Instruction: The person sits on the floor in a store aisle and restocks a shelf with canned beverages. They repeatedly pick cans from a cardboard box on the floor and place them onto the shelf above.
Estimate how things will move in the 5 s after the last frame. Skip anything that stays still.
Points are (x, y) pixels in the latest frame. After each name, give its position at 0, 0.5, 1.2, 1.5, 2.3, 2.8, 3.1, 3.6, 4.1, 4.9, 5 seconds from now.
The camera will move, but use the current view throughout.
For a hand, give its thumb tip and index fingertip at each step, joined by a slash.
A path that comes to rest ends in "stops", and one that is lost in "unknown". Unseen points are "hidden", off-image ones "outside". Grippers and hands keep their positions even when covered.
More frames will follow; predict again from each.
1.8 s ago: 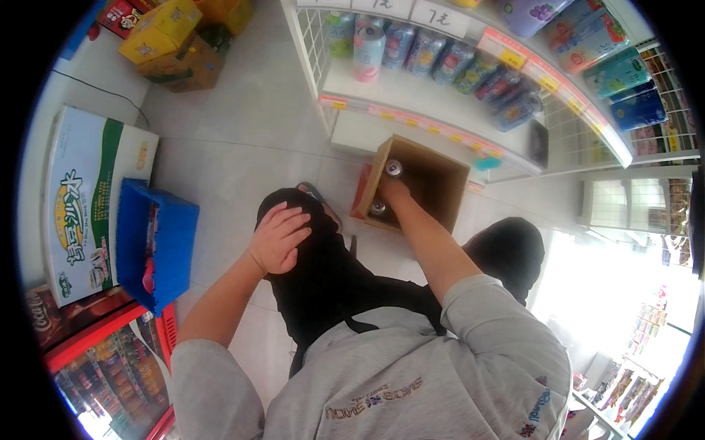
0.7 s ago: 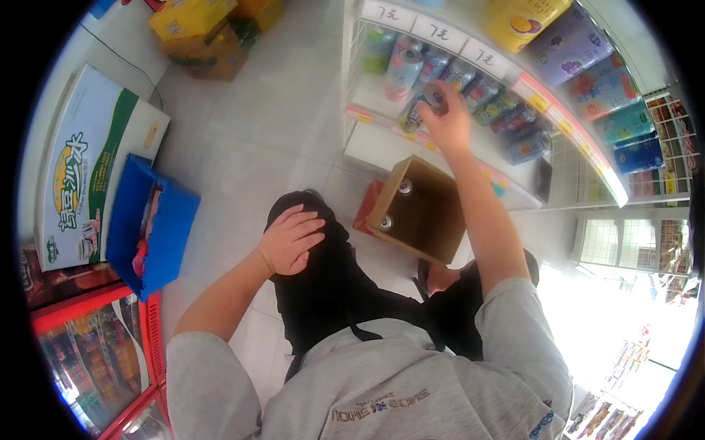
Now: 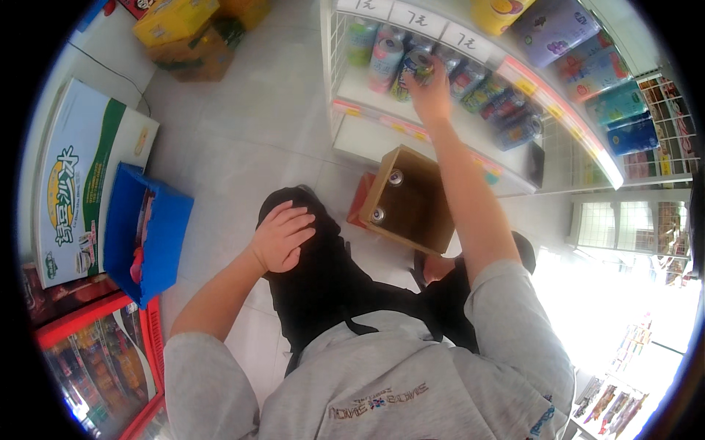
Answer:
pale blue and lime green can: (378, 214) (378, 214) (396, 205) (436, 167) (436, 87) (439, 91) (381, 81) (352, 64) (357, 55) stops
right hand: (408, 75)/(434, 59) (371, 220)/(368, 205) (395, 216)/(392, 202) (443, 167)/(443, 143) (432, 80)/(452, 65) (431, 99)/(454, 76) (381, 90)/(395, 53) (349, 72)/(356, 42) (355, 72)/(370, 57) (380, 189)/(391, 176) (382, 190)/(391, 178)

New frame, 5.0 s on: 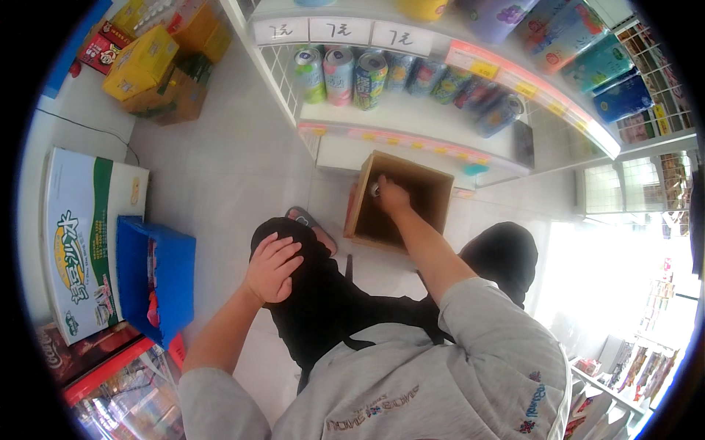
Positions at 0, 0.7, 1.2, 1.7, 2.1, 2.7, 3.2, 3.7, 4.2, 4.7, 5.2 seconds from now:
silver and blue can: (376, 190) (426, 136) (412, 85) (406, 84) (404, 83) (404, 83) (404, 83) (404, 83) (404, 83) hidden hidden
silver and blue can: (500, 114) (500, 114) (500, 114) (500, 114) (501, 114) (468, 103) (430, 84) (430, 88) (430, 88) (430, 88) (444, 91)
left hand: (288, 277)/(301, 258) (297, 272)/(309, 255) (297, 268)/(310, 255) (294, 271)/(306, 254) (290, 273)/(297, 255) (285, 272)/(292, 252) (279, 275)/(283, 256) (275, 270)/(278, 251) (269, 270)/(283, 251) (284, 274)/(298, 255) (280, 279)/(294, 259)
right hand: (376, 197)/(383, 184) (440, 140)/(459, 116) (414, 82)/(436, 70) (405, 82)/(433, 66) (492, 119)/(521, 110) (442, 99)/(465, 89) (401, 91)/(431, 77) (414, 107)/(437, 87) (447, 101)/(466, 89) (406, 109)/(422, 74) (426, 93)/(454, 75)

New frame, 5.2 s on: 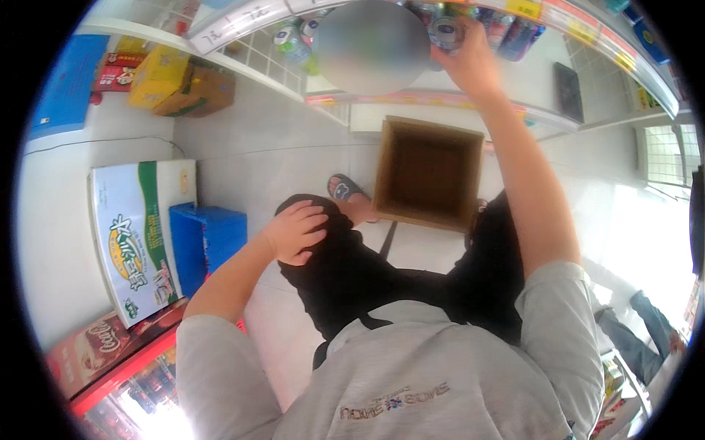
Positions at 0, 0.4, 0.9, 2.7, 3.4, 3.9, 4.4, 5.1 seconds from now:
silver and blue can: hidden hidden hidden (390, 37) (413, 125) hidden hidden (428, 149)
silver and blue can: (445, 36) (445, 62) (414, 177) (450, 153) stops
right hand: (431, 42)/(459, 17) (429, 72)/(436, 34) (423, 191)/(411, 168) (394, 48)/(402, 24) (410, 125)/(397, 88) (427, 160)/(413, 147) (425, 153)/(422, 150) (366, 61)/(376, 43)

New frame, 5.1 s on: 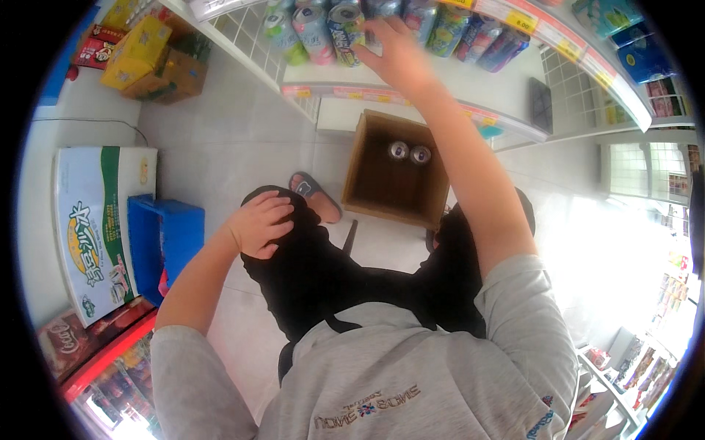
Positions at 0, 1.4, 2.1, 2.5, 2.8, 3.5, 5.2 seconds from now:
dark green and yellow soda can: (348, 33) (372, 164) (374, 154) (375, 148) stops
right hand: (351, 56)/(363, 39) (378, 172)/(369, 149) (382, 152)/(373, 144) (371, 157)/(373, 146) (452, 45)/(462, 26) (492, 51)/(512, 43) (412, 184)/(413, 180)

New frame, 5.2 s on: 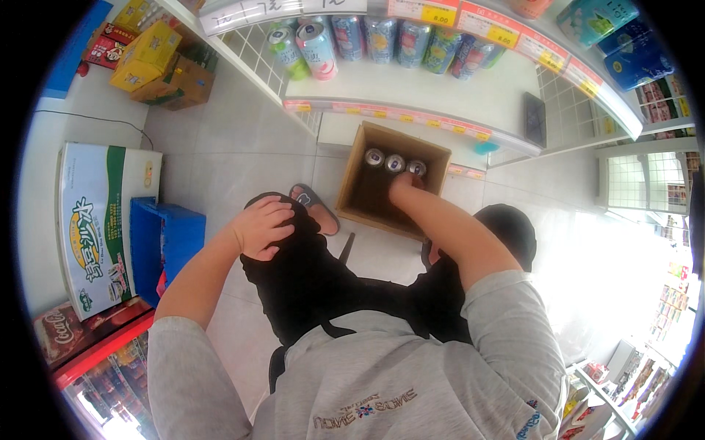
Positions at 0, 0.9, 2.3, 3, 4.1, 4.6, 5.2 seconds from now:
blue and red can: (471, 57) (468, 48) (385, 184) hidden (394, 184) stops
green and yellow fruit-print can: (442, 51) (442, 51) (442, 51) (442, 51) (442, 51) (448, 50) (374, 169)
right hand: (412, 199)/(413, 195) (452, 43)/(463, 31) (393, 191)/(378, 170) (383, 181)/(378, 179) (436, 53)/(447, 32) (447, 54)/(466, 42) (374, 161)/(371, 131)

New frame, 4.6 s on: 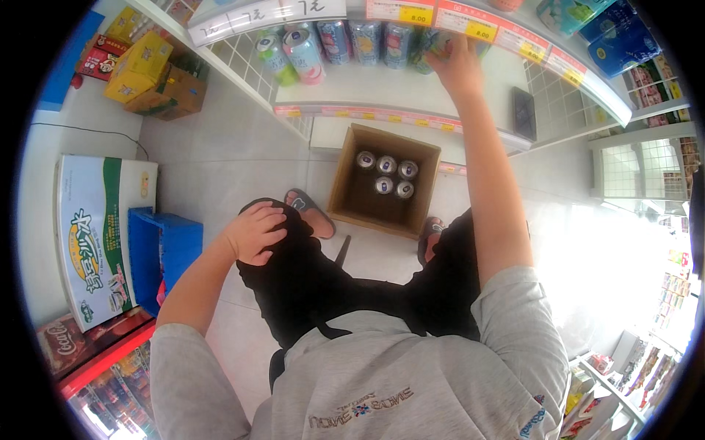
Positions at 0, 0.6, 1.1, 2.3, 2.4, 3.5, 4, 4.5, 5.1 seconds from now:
green and yellow fruit-print can: (430, 51) (363, 171) (355, 181) hidden hidden (362, 180) stops
light blue can with peach print: (397, 44) (397, 44) (397, 44) (397, 44) (397, 44) (399, 51) (386, 77) (352, 195) hidden
right hand: (429, 54)/(448, 41) (362, 164)/(357, 135) (364, 189)/(352, 167) (360, 187)/(353, 182) (362, 186)/(355, 181) (399, 55)/(418, 38) (387, 81)/(401, 50) (365, 202)/(352, 181) (375, 212)/(366, 202)

